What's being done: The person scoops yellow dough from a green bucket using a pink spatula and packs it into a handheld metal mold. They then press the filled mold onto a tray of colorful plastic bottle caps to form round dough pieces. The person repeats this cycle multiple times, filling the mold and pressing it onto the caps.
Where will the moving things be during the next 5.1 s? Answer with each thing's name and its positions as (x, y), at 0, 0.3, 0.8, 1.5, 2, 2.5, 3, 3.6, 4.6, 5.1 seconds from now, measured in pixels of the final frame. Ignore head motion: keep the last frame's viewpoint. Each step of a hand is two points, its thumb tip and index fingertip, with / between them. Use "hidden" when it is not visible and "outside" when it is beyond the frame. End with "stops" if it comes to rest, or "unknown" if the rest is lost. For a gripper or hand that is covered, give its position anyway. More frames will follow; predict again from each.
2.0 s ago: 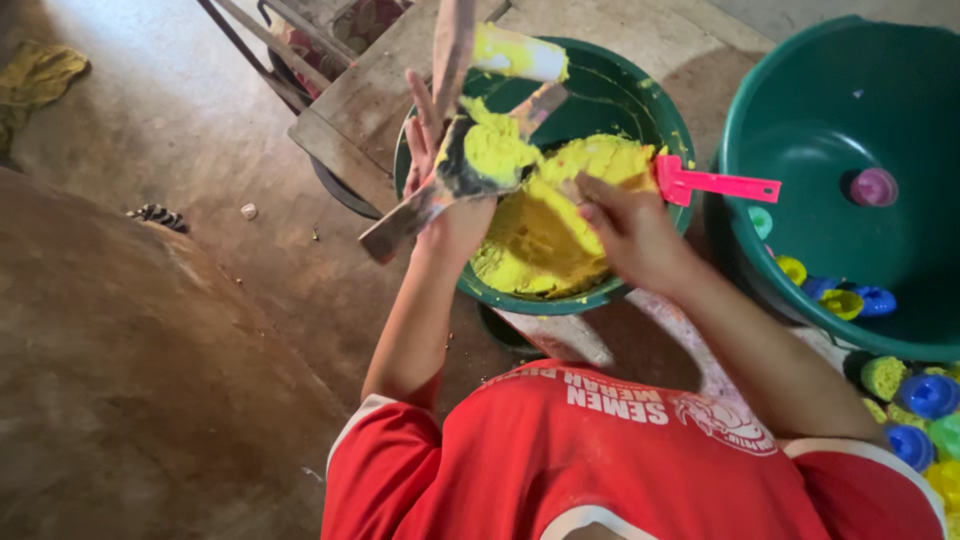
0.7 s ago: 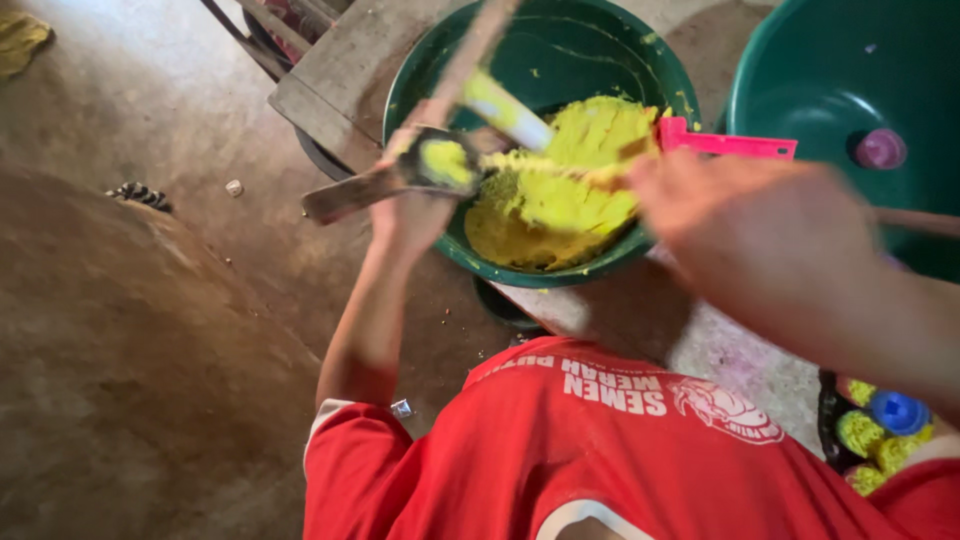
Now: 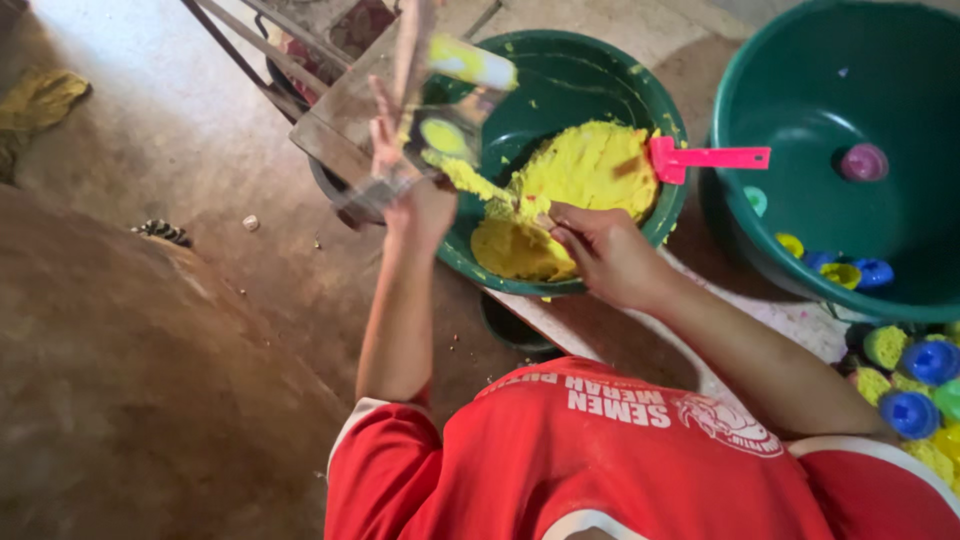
hinged wood and metal dough press: (438, 127) (456, 153) (846, 446) outside outside outside outside outside outside outside
flat wooden stick: (540, 219) (575, 244) (529, 224) stops
left hand: (456, 137)/(383, 88) (489, 208)/(481, 170) (796, 478)/(820, 439) outside outside outside outside outside outside (919, 339)/(929, 363)
right hand: (565, 232)/(561, 218) (610, 202)/(625, 136) outside outside outside outside outside outside outside outside

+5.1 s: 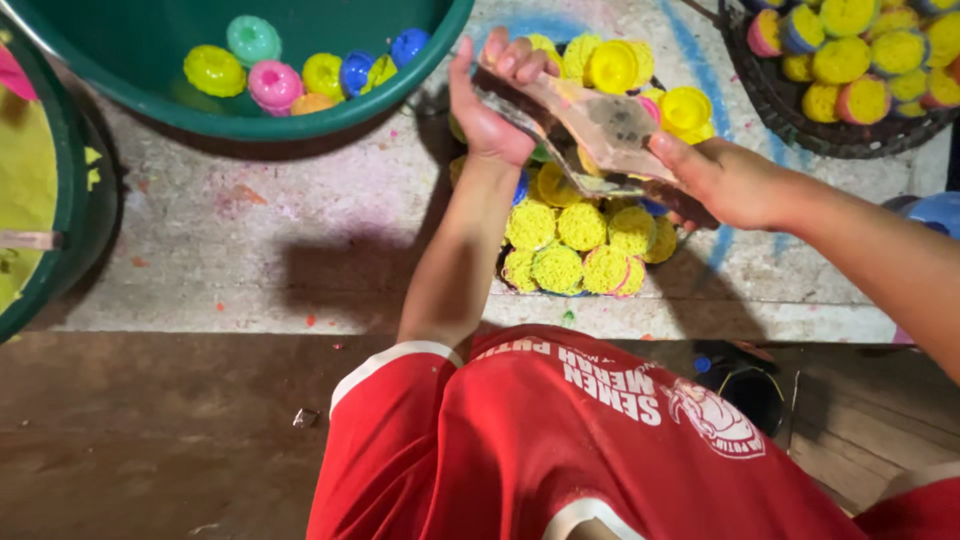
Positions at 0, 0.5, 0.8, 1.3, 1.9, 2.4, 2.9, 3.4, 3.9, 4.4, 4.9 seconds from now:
hinged wood and metal dough press: (607, 132) (599, 140) (601, 126) (613, 131) (655, 112) (636, 110) (634, 101) (650, 89) (748, 133) (563, 538) (294, 456)
left hand: (465, 38)/(492, 60) (477, 43)/(492, 66) (476, 22)/(492, 49) (493, 12)/(506, 40) (544, 157)/(546, 124) outside/(575, 14) outside/(562, 32) (561, 63)/(561, 72) (584, 175)/(618, 114) outside (238, 460)/(253, 417)
right hand: (661, 139)/(667, 204) (650, 153)/(652, 213) (650, 143)/(659, 201) (665, 136)/(668, 191) (709, 143)/(692, 188) (689, 124)/(682, 178) (675, 125)/(677, 149) (701, 123)/(692, 160) (766, 229)/(720, 219) outside/(643, 456) outside/(515, 498)

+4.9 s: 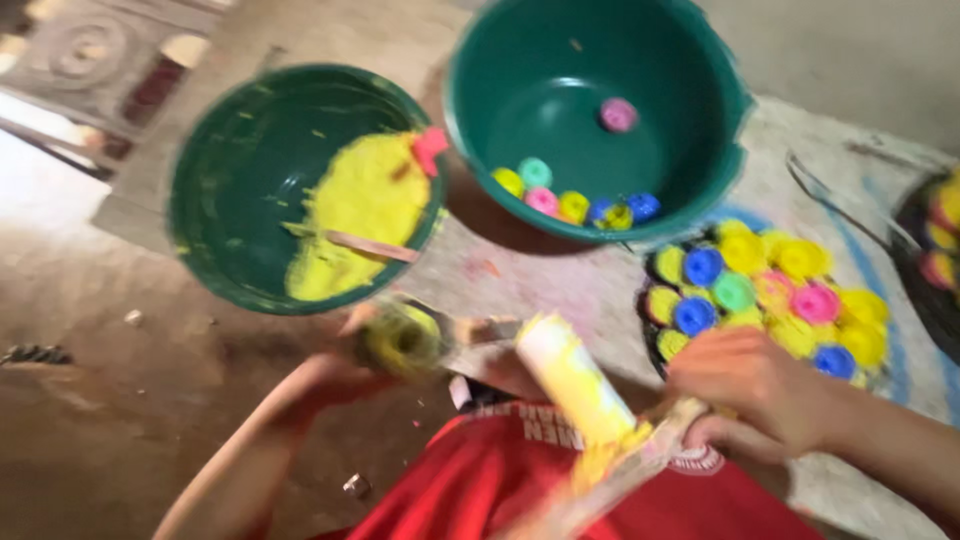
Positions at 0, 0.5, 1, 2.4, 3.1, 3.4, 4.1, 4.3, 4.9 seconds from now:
hinged wood and metal dough press: (502, 360) (404, 284) (401, 291) (170, 186) (170, 181) (167, 184) (171, 183) (282, 198) (272, 185)
flat wooden stick: (360, 245) (360, 245) (360, 245) (283, 147) (289, 181) (324, 203) (314, 153) (319, 144) (238, 175)
left hand: (420, 379)/(440, 355) (412, 338)/(419, 325) (407, 345)/(410, 325) (207, 180)/(157, 162) (205, 170)/(162, 153) (203, 170)/(162, 153) (207, 179)/(154, 158) (299, 209)/(262, 173) (307, 201)/(261, 172)
right hand: (683, 445)/(683, 406) (484, 245)/(461, 220) (468, 252)/(469, 270) (316, 143)/(319, 138) (325, 183)/(322, 178) (367, 196)/(347, 198) (371, 147)/(352, 153) (368, 147)/(346, 150) (343, 194)/(240, 162)

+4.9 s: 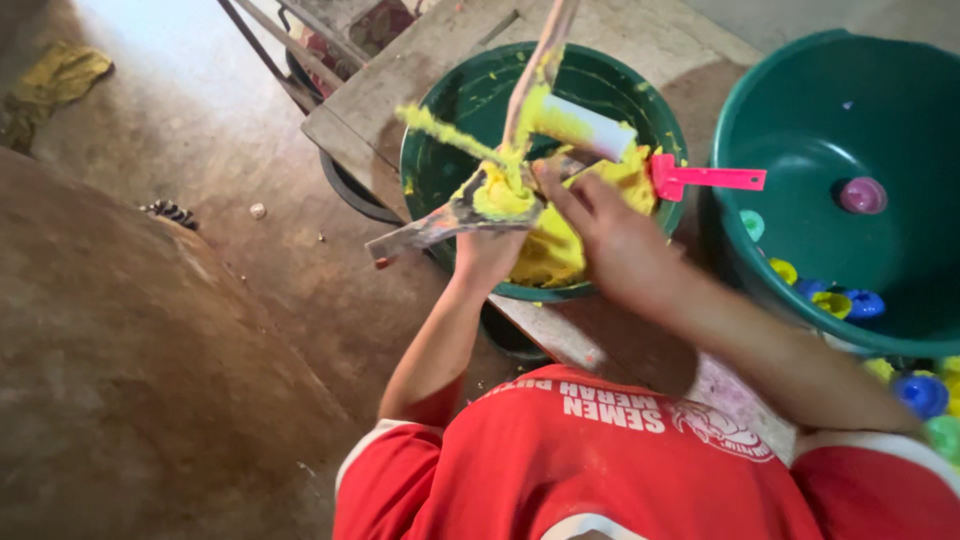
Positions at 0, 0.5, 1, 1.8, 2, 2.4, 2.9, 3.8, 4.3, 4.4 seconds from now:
hinged wood and metal dough press: (502, 177) (483, 161) (450, 133) (464, 129) (460, 142) (530, 222) (520, 208) (443, 135) (465, 165) (385, 138)
flat wooden stick: (528, 172) (538, 180) (539, 216) (573, 189) (590, 203) (667, 237) (656, 242) (529, 228) (609, 225) (661, 227)
left hand: (524, 205)/(500, 162) (512, 190)/(481, 140) (466, 151)/(449, 106) (491, 165)/(451, 110) (496, 171)/(451, 107) (534, 241)/(546, 187) (514, 220)/(521, 165) (465, 153)/(428, 98) (479, 191)/(477, 148) (458, 195)/(454, 150)
right hand: (589, 225)/(530, 160) (575, 210)/(553, 227) (570, 249)/(553, 210) (595, 211)/(585, 187) (610, 224)/(595, 204) (601, 264)/(589, 247) (596, 248)/(589, 230) (558, 245)/(543, 218) (602, 239)/(573, 196) (649, 243)/(619, 201)

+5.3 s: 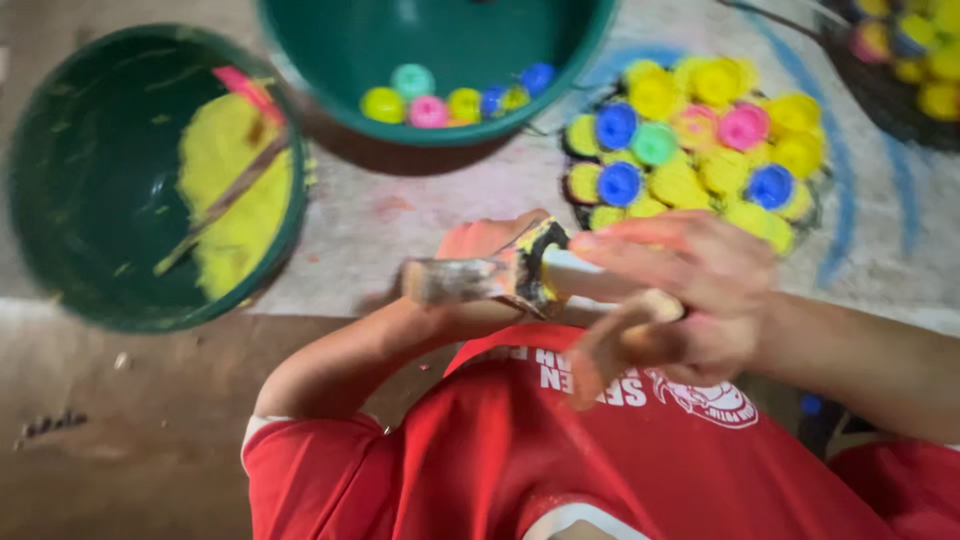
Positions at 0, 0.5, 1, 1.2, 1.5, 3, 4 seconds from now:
hinged wood and metal dough press: (555, 273) (785, 175) (806, 175) (788, 136) (765, 134) (819, 111) (802, 135)
left hand: (559, 296)/(542, 249) (745, 216)/(775, 144) (724, 57)/(758, 47) (704, 14)/(733, 7) (688, 19)/(712, 21) (669, 170)/(679, 128) (727, 11)/(742, 41)
right hand: (618, 354)/(621, 316) (926, 220)/(888, 203) (882, 206)/(792, 240) (842, 175)/(793, 217) (806, 172)/(774, 223) (880, 149)/(796, 176) (835, 159)/(824, 213)

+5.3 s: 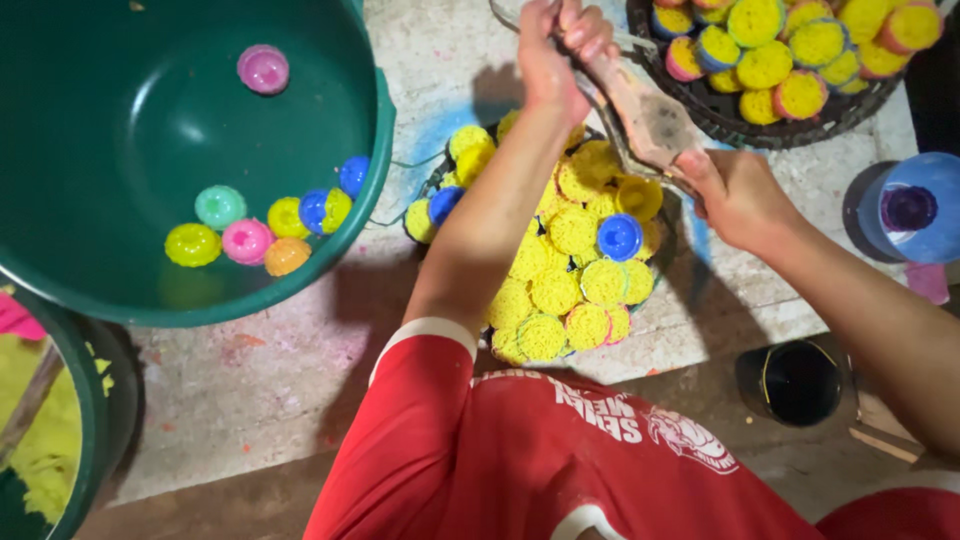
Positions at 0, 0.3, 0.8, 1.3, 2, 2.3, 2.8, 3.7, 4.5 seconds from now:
hinged wood and metal dough press: (648, 129) (667, 129) (794, 155) (843, 220) (818, 262) (754, 244) outside (129, 452) outside
flat wooden stick: (26, 408) (26, 408) (26, 408) (26, 408) (26, 408) (26, 408) (26, 408) (26, 408) outside
left hand: outside/(560, 27) (564, 65)/(599, 96) (553, 187)/(555, 172) (543, 165)/(538, 154) (530, 152)/(549, 128) (613, 284)/(660, 206) outside (191, 492)/(195, 477) outside
right hand: (679, 155)/(684, 197) (708, 165)/(694, 203) (814, 227)/(744, 201) (831, 287)/(778, 234) (817, 324)/(766, 270) (743, 333)/(713, 313) outside outside outside

